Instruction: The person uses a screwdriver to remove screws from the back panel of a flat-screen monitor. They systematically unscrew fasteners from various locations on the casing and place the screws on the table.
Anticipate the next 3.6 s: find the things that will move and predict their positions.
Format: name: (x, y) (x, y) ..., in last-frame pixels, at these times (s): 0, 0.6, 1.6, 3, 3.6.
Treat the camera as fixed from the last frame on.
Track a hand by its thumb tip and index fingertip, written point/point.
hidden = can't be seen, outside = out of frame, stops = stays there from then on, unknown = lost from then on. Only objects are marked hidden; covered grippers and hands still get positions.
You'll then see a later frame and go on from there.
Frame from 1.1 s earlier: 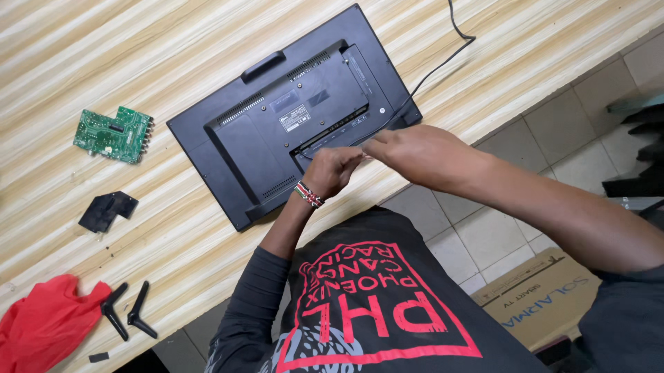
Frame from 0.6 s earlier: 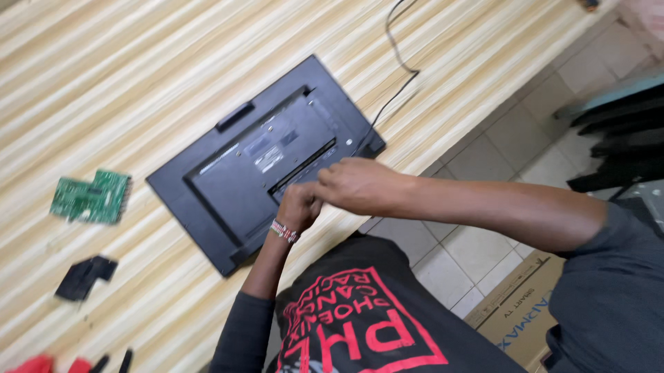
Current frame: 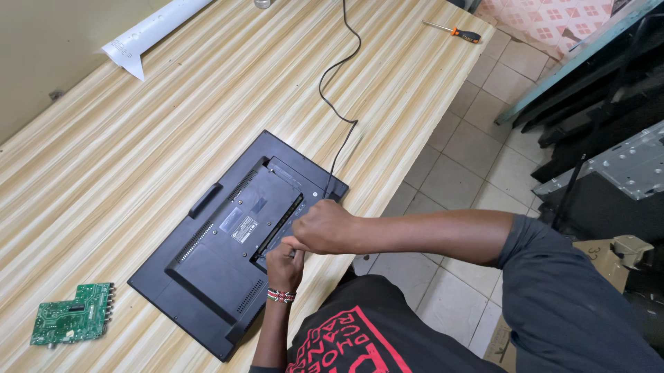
red-handled long screwdriver: hidden hidden hidden (367, 172) (368, 135)
left hand: (300, 243)/(304, 253) (303, 245)/(308, 253) (308, 243)/(312, 245) (214, 362)/(208, 353) (226, 327)/(204, 352)
right hand: (289, 242)/(311, 233) (287, 246)/(310, 234) (296, 235)/(321, 229) (409, 148)/(408, 149) (378, 167)/(385, 159)

